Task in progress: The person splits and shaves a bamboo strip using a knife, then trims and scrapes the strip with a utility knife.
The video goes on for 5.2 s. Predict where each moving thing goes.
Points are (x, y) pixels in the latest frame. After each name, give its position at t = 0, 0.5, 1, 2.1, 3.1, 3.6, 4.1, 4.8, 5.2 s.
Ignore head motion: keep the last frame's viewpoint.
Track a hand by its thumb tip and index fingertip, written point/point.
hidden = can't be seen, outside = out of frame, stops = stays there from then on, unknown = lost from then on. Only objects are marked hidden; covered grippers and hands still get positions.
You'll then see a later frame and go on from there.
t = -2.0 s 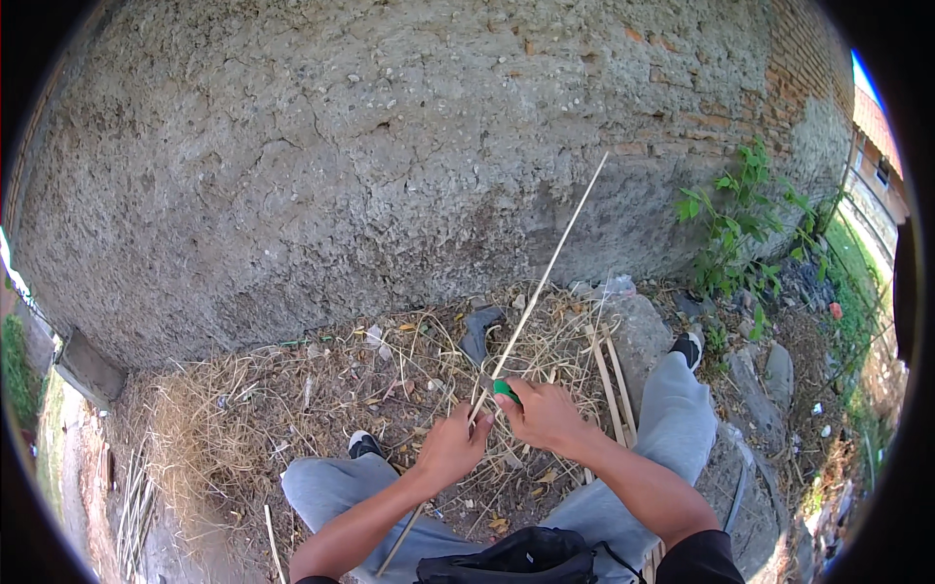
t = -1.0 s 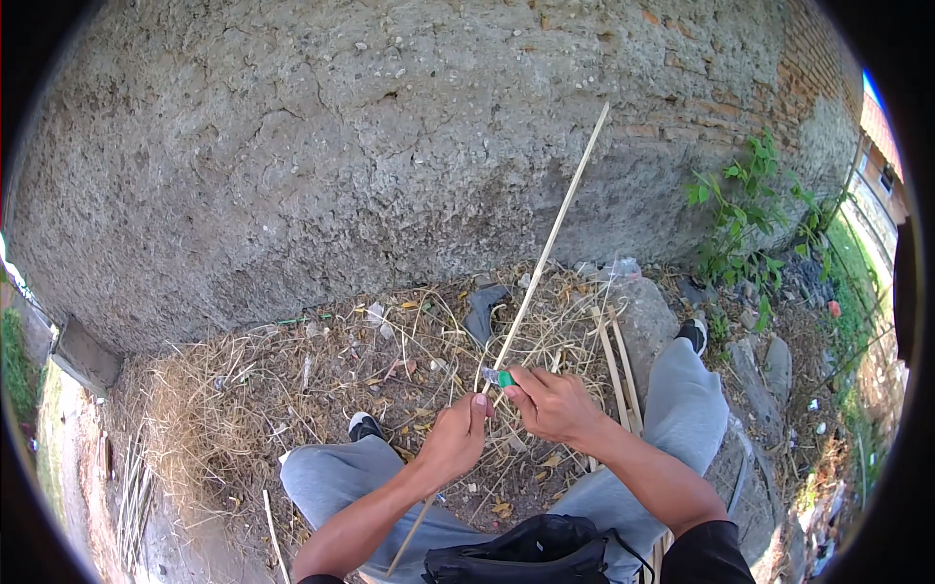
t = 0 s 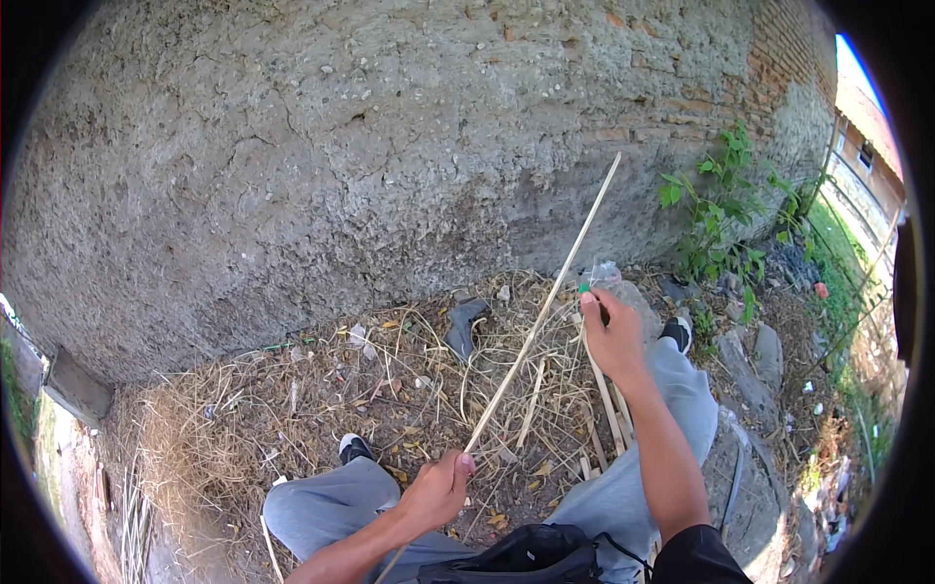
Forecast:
long bamboo strip: (513, 371) (494, 375) (488, 370) (500, 389) (451, 437) (378, 437) (455, 417) (504, 376) (498, 380)
green utility knife: (589, 293) (494, 410) (494, 396) (563, 302) (551, 316) (568, 329) (535, 365) (567, 343) (564, 343)
left hand: (468, 457)/(468, 465) (469, 433)/(473, 444) (471, 432)/(462, 441) (465, 469)/(451, 471) outside outside outside (464, 469)/(434, 432) (492, 403)/(501, 417)
right hand: (589, 295)/(590, 293) (496, 418)/(496, 405) (497, 405)/(500, 386) (561, 307)/(567, 306) (551, 320)/(556, 320) (559, 324)/(562, 339) (505, 349)/(500, 365) (543, 319)/(545, 326) (536, 320)/(538, 325)

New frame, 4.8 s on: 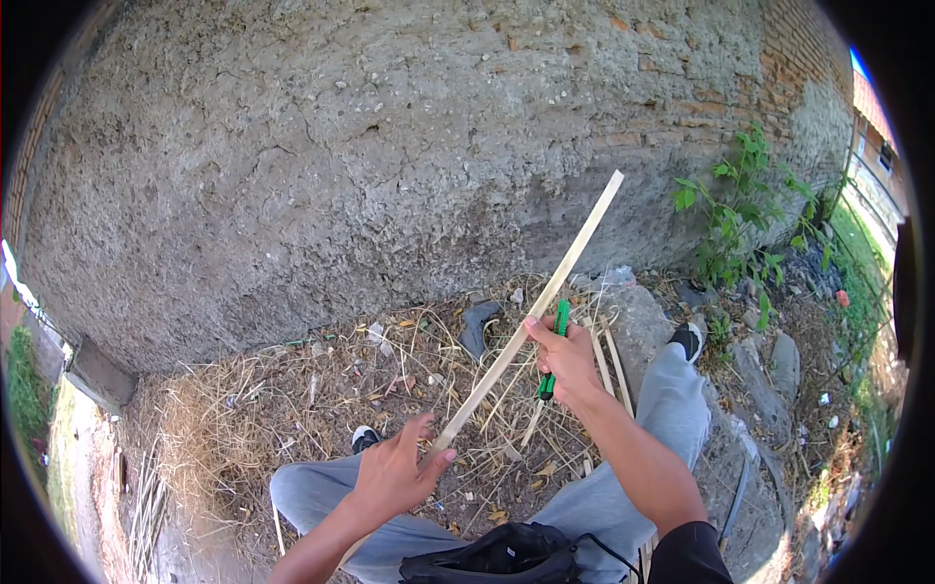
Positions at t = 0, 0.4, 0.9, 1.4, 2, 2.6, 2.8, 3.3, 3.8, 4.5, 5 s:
long bamboo strip: (494, 374) (487, 377) (466, 385) (471, 390) (467, 413) (452, 442) (437, 464) (386, 485) (438, 415) (470, 386) (481, 395)
green utility knife: (555, 345) (551, 344) (504, 350) (503, 379) (516, 359) (529, 352) (527, 357) (546, 371) (511, 370) (512, 364) (528, 363)
left hand: (450, 458)/(426, 423) (479, 398)/(491, 413) (448, 396)/(448, 432) (458, 404)/(466, 439) (455, 426)/(456, 456) (407, 507)/(403, 521) (388, 524)/(386, 541) (347, 563)/(345, 562) (412, 460)/(423, 474) (460, 393)/(473, 406) (456, 405)/(489, 439)
right hand: (532, 321)/(534, 328) (524, 322)/(527, 327) (500, 364)/(512, 342) (501, 381)/(510, 381) (522, 357)/(525, 361) (532, 351)/(535, 356) (528, 357)/(531, 361) (553, 381)/(557, 377) (511, 376)/(517, 370) (487, 370)/(494, 378) (498, 346)/(500, 356)

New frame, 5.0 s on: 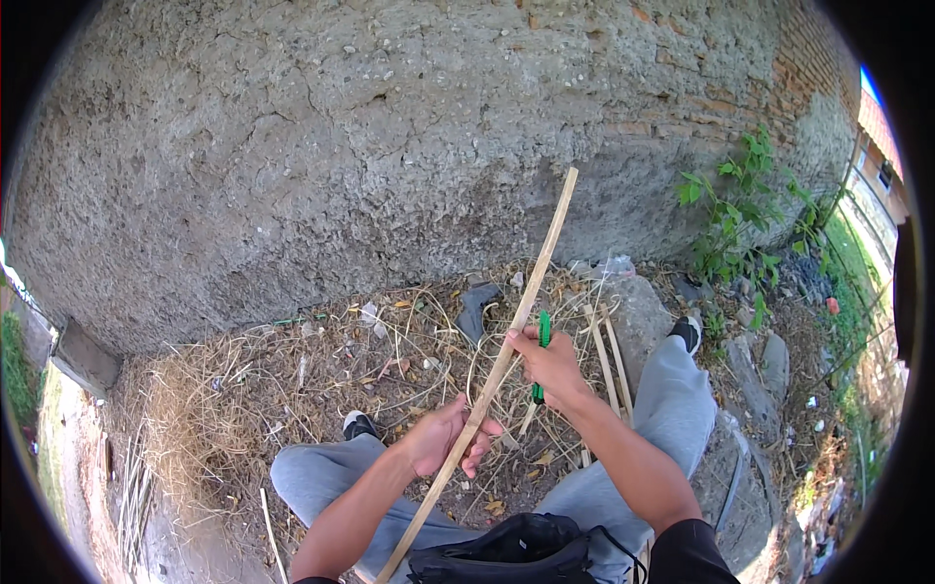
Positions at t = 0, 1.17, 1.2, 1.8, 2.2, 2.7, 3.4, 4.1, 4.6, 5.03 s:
long bamboo strip: (492, 384) (484, 383) (491, 391) (479, 378) (474, 391) (469, 427) (436, 461) (473, 372) (496, 416) (469, 402)
green utility knife: (542, 350) (520, 352) (532, 337) (500, 391) (509, 365) (544, 334) (538, 367) (492, 402) (561, 329) (512, 367)
left hand: (465, 394)/(500, 431) (465, 424)/(467, 449) (469, 433)/(468, 458) (454, 418)/(463, 446) (457, 433)/(456, 458) (416, 504)/(410, 519) (363, 571)/(362, 574) (478, 431)/(457, 451) (459, 481)/(449, 480) (431, 496)/(422, 491)
right hand: (511, 332)/(513, 343) (528, 355)/(529, 352) (541, 345)/(542, 342) (509, 395)/(506, 394) (519, 366)/(520, 369) (555, 332)/(555, 337) (544, 378)/(552, 378) (495, 409)/(497, 404) (555, 340)/(556, 343) (524, 372)/(522, 370)

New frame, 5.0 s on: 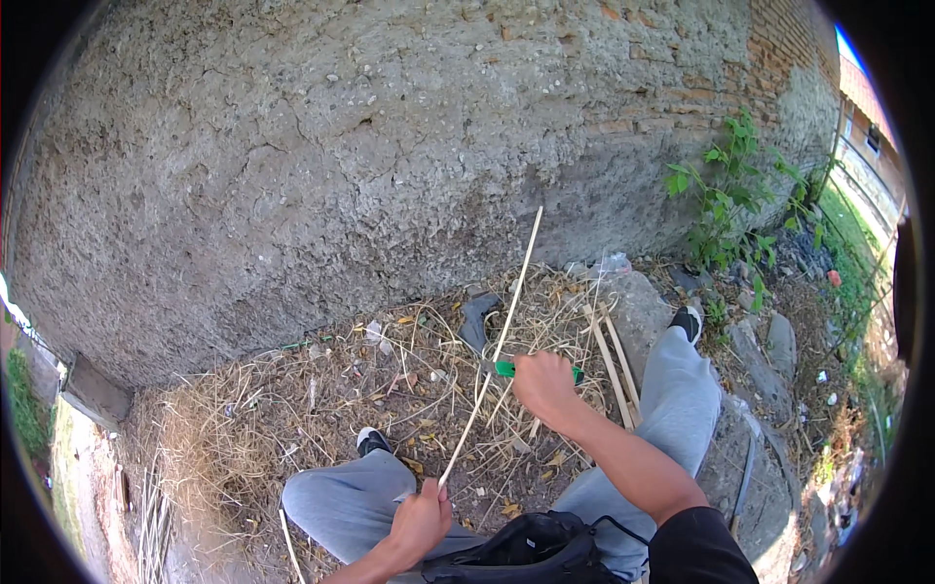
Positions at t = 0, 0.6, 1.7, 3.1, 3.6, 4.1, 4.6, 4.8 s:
long bamboo strip: (476, 407) (457, 464) (486, 383) (478, 388) (476, 388) (473, 388) (478, 386) (484, 387)
green utility knife: (516, 371) (565, 325) (522, 372) (503, 384) (506, 382) (504, 386) (523, 373) (517, 379)
left hand: (446, 501)/(437, 496) (380, 564)/(374, 553) (479, 433)/(475, 452) (493, 421)/(474, 439) (479, 415)/(484, 423) (466, 404)/(481, 410) stops
right hand: (528, 374)/(525, 373) (571, 332)/(571, 332) (492, 358)/(499, 364) (509, 385)/(514, 385) (511, 386)/(515, 384) (506, 390)/(514, 389) (494, 368)/(494, 373) (487, 371)/(481, 374)

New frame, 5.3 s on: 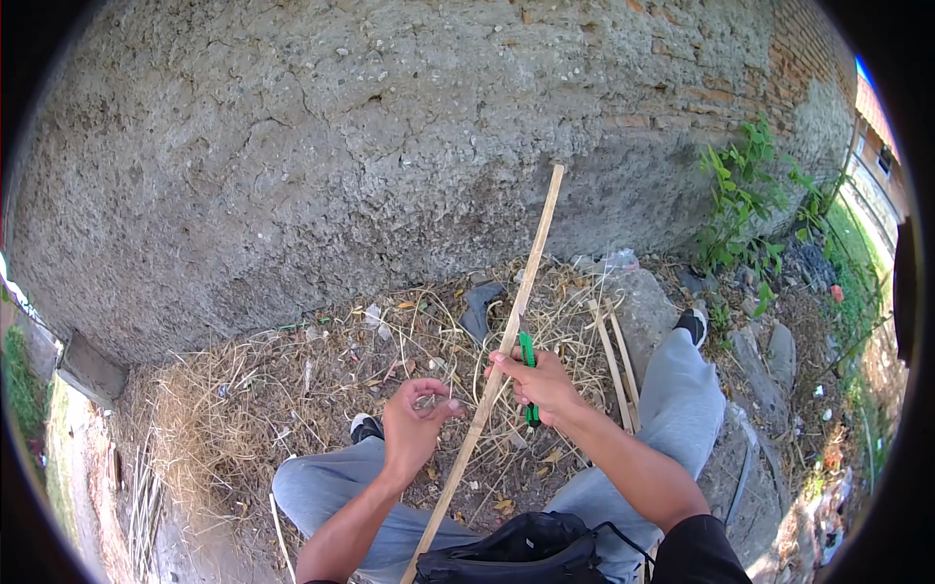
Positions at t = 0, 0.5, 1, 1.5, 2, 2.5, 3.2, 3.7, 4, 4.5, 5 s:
long bamboo strip: (492, 384) (493, 380) (473, 375) (479, 370) (474, 372) (473, 368) (470, 379) (478, 388) (470, 406) (448, 452) (428, 476)
green utility knife: (529, 371) (535, 367) (517, 369) (498, 400) (498, 389) (498, 375) (499, 368) (521, 339) (527, 329) (551, 331) (539, 351)
left hand: (439, 399)/(444, 388) (452, 398)/(446, 389) (493, 433)/(467, 447) (482, 436)/(465, 448) (467, 437)/(462, 438) (467, 433)/(461, 429) (469, 432)/(462, 437) (463, 460)/(452, 456) (447, 486)/(437, 481) (391, 556)/(383, 552) outside
right hand: (499, 357)/(495, 361) (501, 350)/(503, 362) (496, 401)/(504, 383) (505, 401)/(508, 402) (505, 381)/(508, 383) (507, 367)/(509, 369) (508, 359)/(510, 360) (530, 330)/(532, 334) (539, 323)/(540, 328) (559, 330)/(558, 334) (554, 348)/(555, 351)

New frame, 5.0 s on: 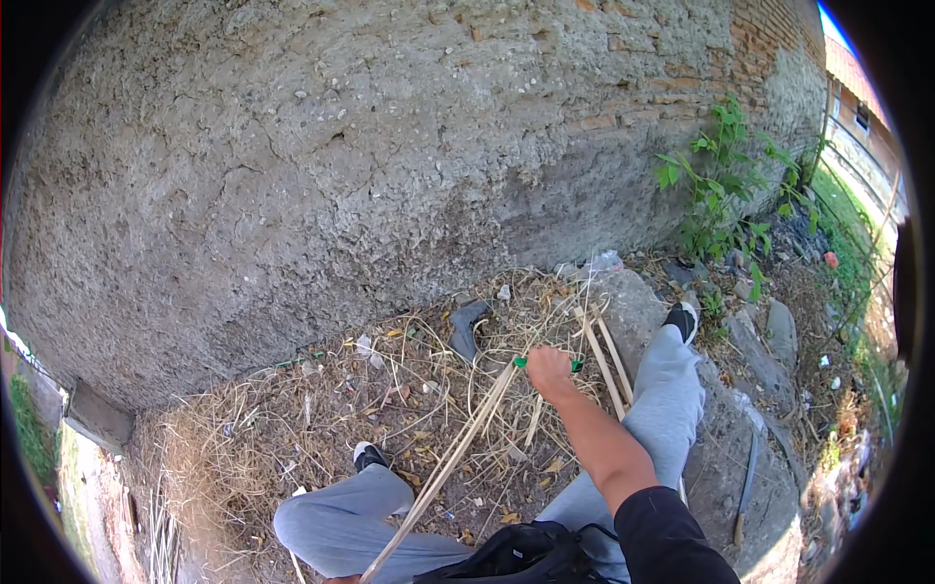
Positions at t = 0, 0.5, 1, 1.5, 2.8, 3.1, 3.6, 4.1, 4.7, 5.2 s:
long bamboo strip: (427, 496) (406, 474) (415, 421) (482, 404) (494, 384) (494, 384) (481, 386) (468, 398) (472, 408) (440, 460)
green utility knife: (530, 364) (531, 338) (533, 336) (554, 341) (541, 353) (541, 354) (526, 349) (497, 401) (527, 336) (532, 337)
left hand: outside outside (378, 560)/(361, 558) (451, 505)/(422, 501) (470, 429)/(483, 444) (469, 427)/(478, 440) (466, 422)/(479, 441) (458, 418)/(467, 436) (452, 445)/(457, 466) (389, 538)/(392, 558)
right hand: (545, 359)/(547, 361) (535, 351)/(541, 350) (492, 345)/(513, 353) (518, 321)/(518, 326) (511, 343)/(500, 335) (509, 344)/(498, 335) (498, 371)/(496, 356) (495, 397)/(505, 396) (531, 337)/(534, 340) (538, 336)/(540, 341)

